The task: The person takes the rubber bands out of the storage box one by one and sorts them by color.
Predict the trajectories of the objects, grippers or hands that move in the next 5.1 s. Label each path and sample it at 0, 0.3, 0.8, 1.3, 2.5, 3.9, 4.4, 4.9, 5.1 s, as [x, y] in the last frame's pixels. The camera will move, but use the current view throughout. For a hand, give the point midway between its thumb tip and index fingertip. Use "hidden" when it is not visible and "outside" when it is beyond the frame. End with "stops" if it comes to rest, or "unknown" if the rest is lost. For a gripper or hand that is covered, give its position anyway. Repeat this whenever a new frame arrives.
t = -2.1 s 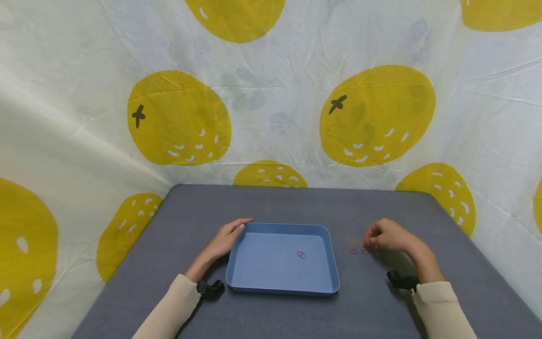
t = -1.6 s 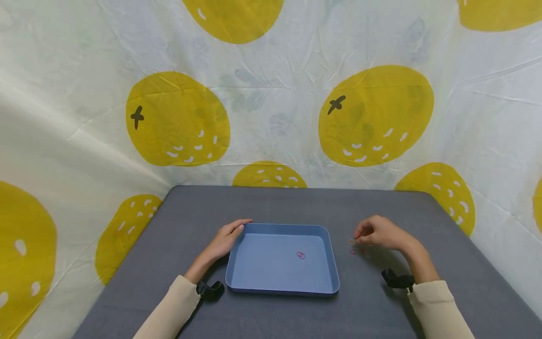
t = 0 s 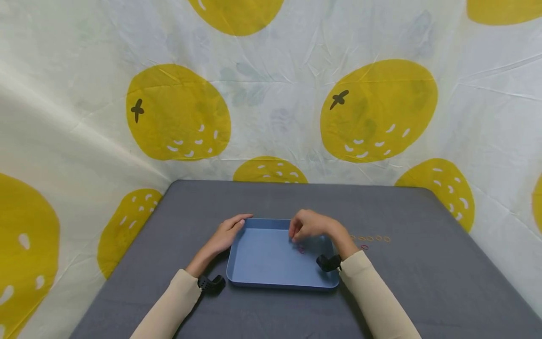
pink rubber band: [303, 250] [303, 250] [303, 250] [303, 250] [320, 233] [374, 245] stops
right hand: [299, 241] [303, 245] [308, 249] [309, 250] [328, 233] [381, 245] [384, 248] stops

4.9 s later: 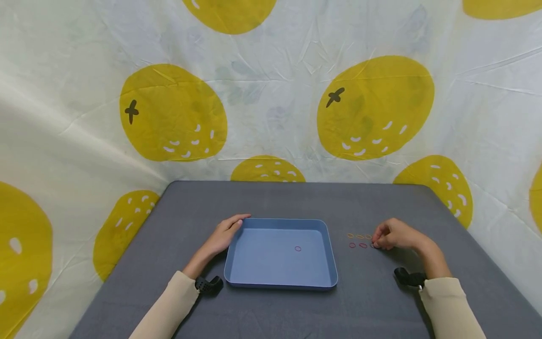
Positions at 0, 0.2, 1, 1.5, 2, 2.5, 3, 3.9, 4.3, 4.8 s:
right hand: [382, 247] [383, 247] [379, 240] [372, 238] [354, 229] [319, 224] [301, 239] [302, 247] [302, 245] [302, 238]

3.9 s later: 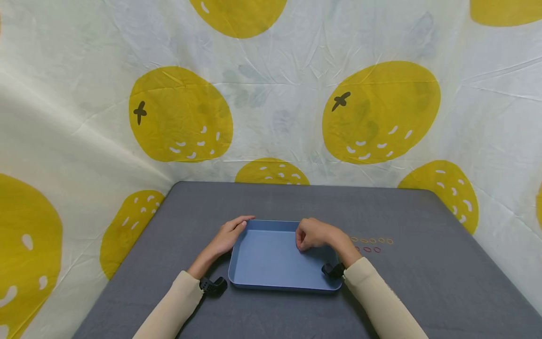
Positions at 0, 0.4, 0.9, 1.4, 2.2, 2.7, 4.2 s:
pink rubber band: [302, 250] [301, 249] [300, 242] [311, 230] [366, 232] [383, 245] [387, 250]
right hand: [306, 250] [306, 247] [306, 241] [319, 230] [372, 233] [391, 244] [395, 246]

